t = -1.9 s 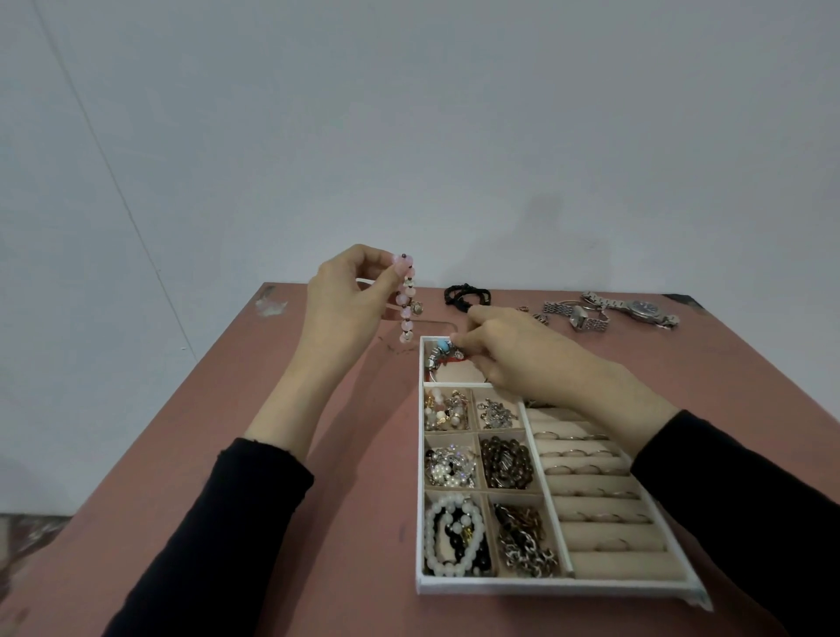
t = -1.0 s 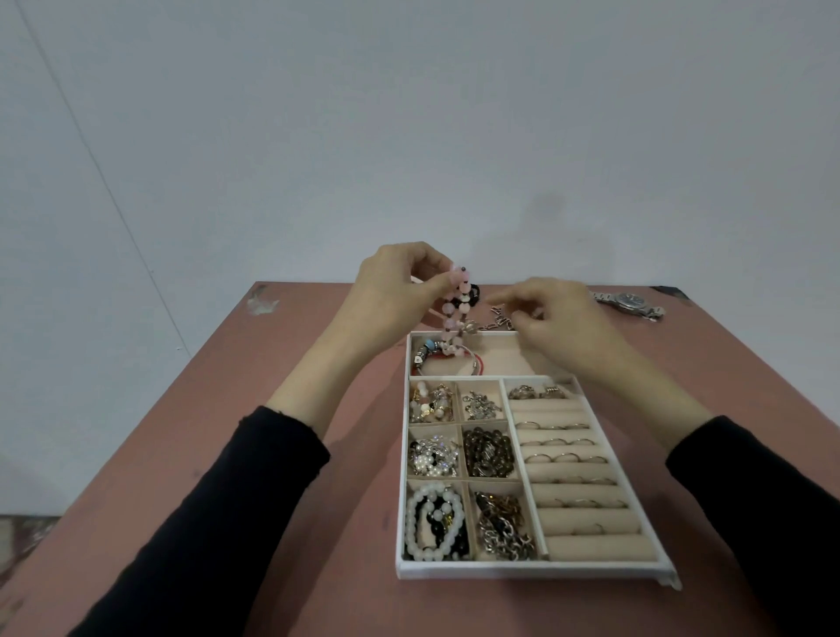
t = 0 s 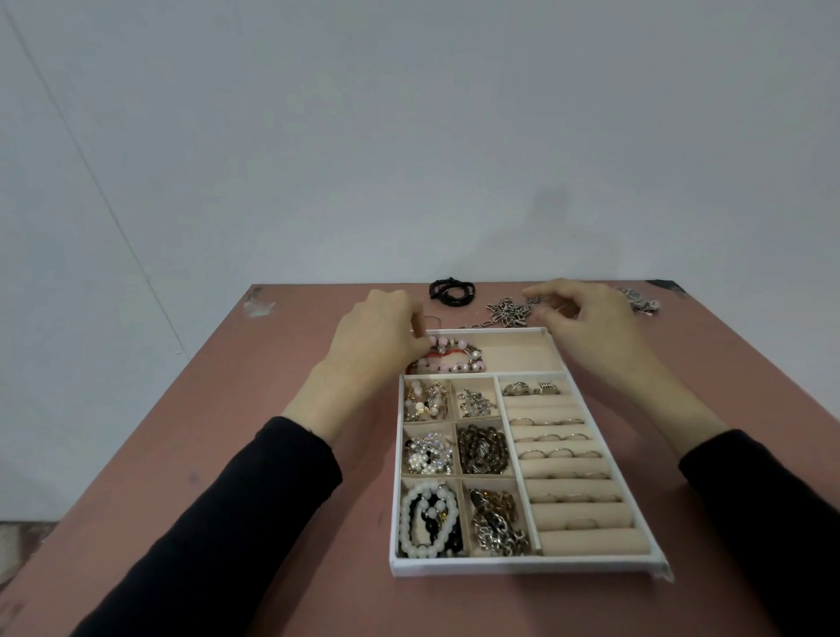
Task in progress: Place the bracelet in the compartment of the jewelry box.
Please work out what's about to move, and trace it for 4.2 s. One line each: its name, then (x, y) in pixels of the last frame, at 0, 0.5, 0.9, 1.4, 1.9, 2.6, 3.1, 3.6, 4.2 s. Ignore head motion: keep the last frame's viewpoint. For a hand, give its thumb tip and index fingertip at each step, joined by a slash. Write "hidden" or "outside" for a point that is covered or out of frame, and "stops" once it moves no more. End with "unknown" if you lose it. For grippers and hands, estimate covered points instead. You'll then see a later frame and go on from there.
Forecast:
black braided bracelet: (451, 294) (451, 294) (451, 294) (447, 293) (448, 290) (461, 287) (480, 272) (486, 269) (454, 302)
black cord bracelet: (453, 288) (453, 288) (453, 288) (448, 287) (449, 286) (463, 276) (480, 260) (507, 260) (521, 275)
left hand: (431, 334)/(420, 332) (413, 304)/(409, 314) (403, 306)/(403, 313) (406, 307)/(408, 312) (405, 306)/(409, 309) (404, 300)/(409, 304) (479, 298)/(465, 268) (471, 274)/(465, 268) (442, 280)/(447, 280)
right hand: (541, 304)/(518, 293) (520, 302)/(535, 309) (500, 321)/(531, 302) (468, 294)/(456, 286) (460, 299)/(477, 305) (475, 274)/(472, 279) (490, 254)/(480, 245) (508, 245)/(510, 225) (519, 261)/(510, 227)

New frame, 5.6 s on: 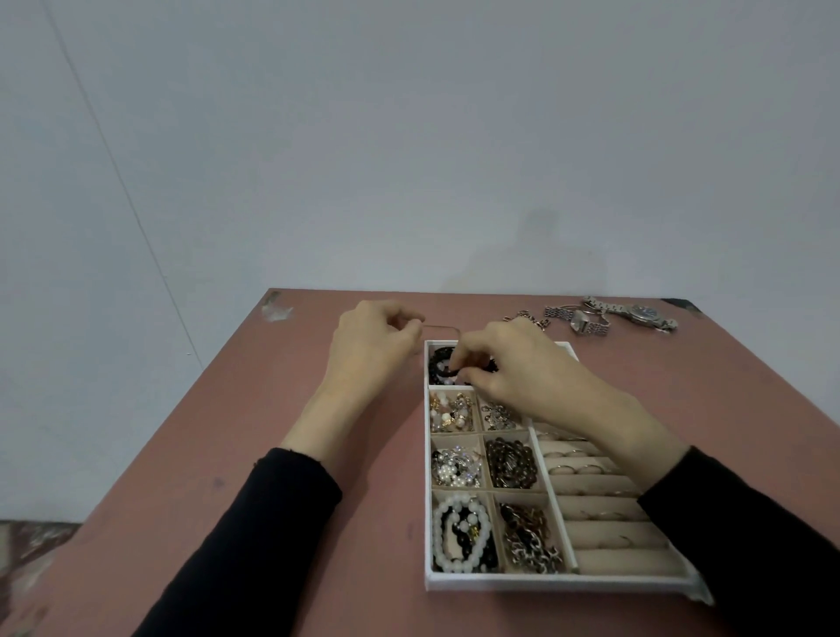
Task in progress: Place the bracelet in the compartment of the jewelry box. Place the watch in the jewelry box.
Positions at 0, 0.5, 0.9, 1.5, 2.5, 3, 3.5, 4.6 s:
silver link chain: (528, 320) (528, 320) (517, 324) (544, 269) (588, 168) (583, 178) (590, 205) (567, 303)
left hand: (415, 318)/(426, 316) (417, 315)/(430, 311) (418, 315)/(432, 312) (503, 294)/(505, 277) (541, 99)/(536, 122) (616, 40)/(600, 61) (664, 72)/(641, 88) (592, 202)/(580, 212)
right hand: (456, 369)/(441, 369) (519, 308)/(502, 312) (540, 331)/(538, 336) (565, 207)/(558, 205) (693, 158)/(695, 149) (600, 291)/(585, 266) (599, 320)/(580, 290) (594, 350)/(581, 330)

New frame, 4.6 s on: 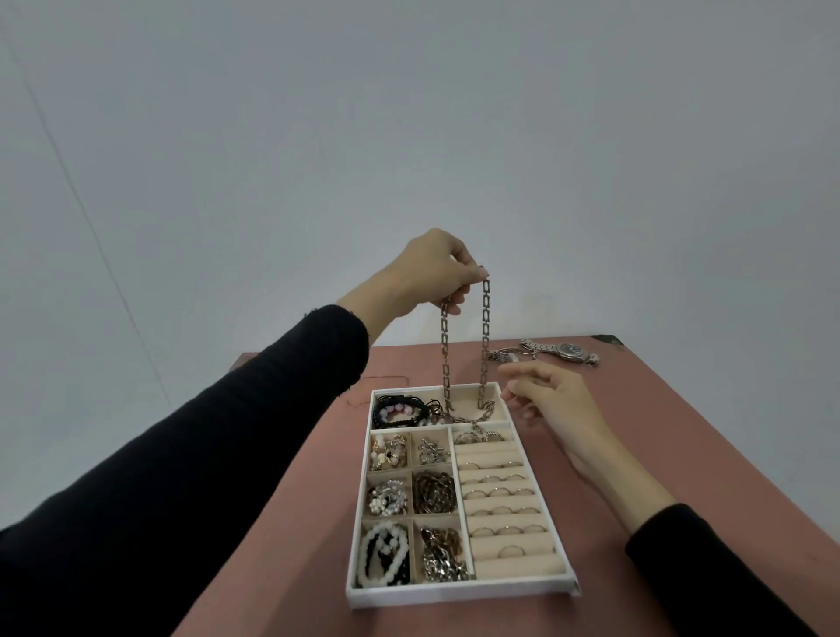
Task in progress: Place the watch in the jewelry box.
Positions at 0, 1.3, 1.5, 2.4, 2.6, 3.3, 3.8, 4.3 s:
silver link chain: (466, 352) (478, 412) (477, 412) (472, 413) (461, 415) (446, 411) stops
square-faced silver watch: (509, 355) (509, 355) (509, 355) (509, 355) (509, 357) (459, 317) (436, 352) (398, 337)
left hand: (483, 270)/(474, 279) (463, 413)/(482, 418) (463, 414)/(469, 418) (472, 405)/(474, 405) (465, 407)/(462, 408) (441, 341)/(431, 302) (404, 331)/(416, 328) (388, 325)/(379, 321)
right hand: (510, 388)/(496, 372) (511, 381)/(497, 369) (513, 381)/(499, 368) (548, 356)/(535, 354) (511, 356)/(518, 355) (458, 293)/(456, 302) (454, 337)/(450, 326) (421, 362)/(423, 367)

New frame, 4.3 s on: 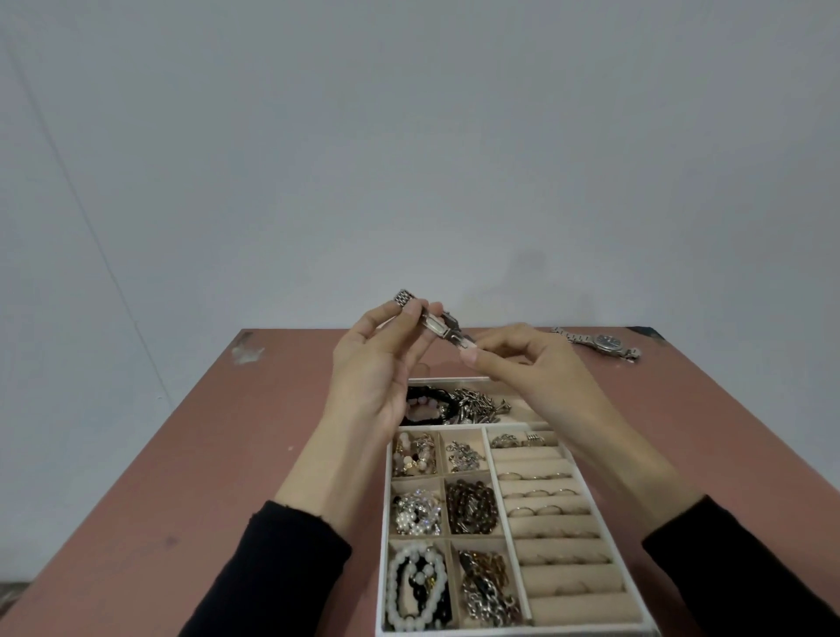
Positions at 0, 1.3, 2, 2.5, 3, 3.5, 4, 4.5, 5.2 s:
square-faced silver watch: (437, 322) (473, 340) (508, 366) (488, 367) (497, 394) stops
round-faced silver watch: (605, 343) (605, 343) (605, 343) (605, 343) (605, 343) (605, 343) (599, 340) (551, 297) (517, 345)
left hand: (421, 306)/(409, 300) (466, 322)/(469, 314) (493, 353)/(497, 328) (464, 339)/(466, 356) (480, 365)/(456, 386) (467, 346)/(457, 353) (465, 349)/(465, 338) (510, 332)/(481, 294) (502, 351)/(513, 348)
right hand: (460, 353)/(461, 358) (471, 343)/(475, 341) (510, 325)/(496, 329) (507, 361)/(500, 359) (506, 378)/(506, 385) (563, 333)/(558, 330) (575, 339)/(580, 319) (530, 269)/(514, 261) (530, 303)/(518, 296)

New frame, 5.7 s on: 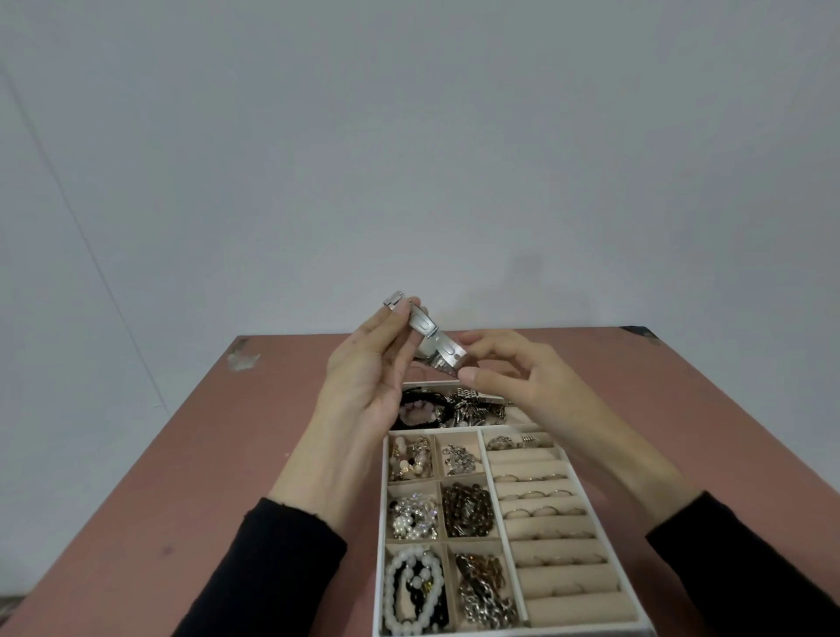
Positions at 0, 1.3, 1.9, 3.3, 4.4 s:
round-faced silver watch: (430, 336) (512, 355) (478, 356) (496, 410) (496, 410)
white compartment jewelry box: (492, 504) (492, 504) (492, 504) (492, 504) (498, 476)
left hand: (411, 306)/(413, 302) (450, 323)/(467, 315) (464, 340)/(464, 326) (457, 367)/(458, 370) (359, 442)/(365, 454)
right hand: (451, 373)/(450, 373) (503, 330)/(495, 331) (500, 342)/(486, 323) (528, 365)/(525, 368) (603, 447)/(567, 430)

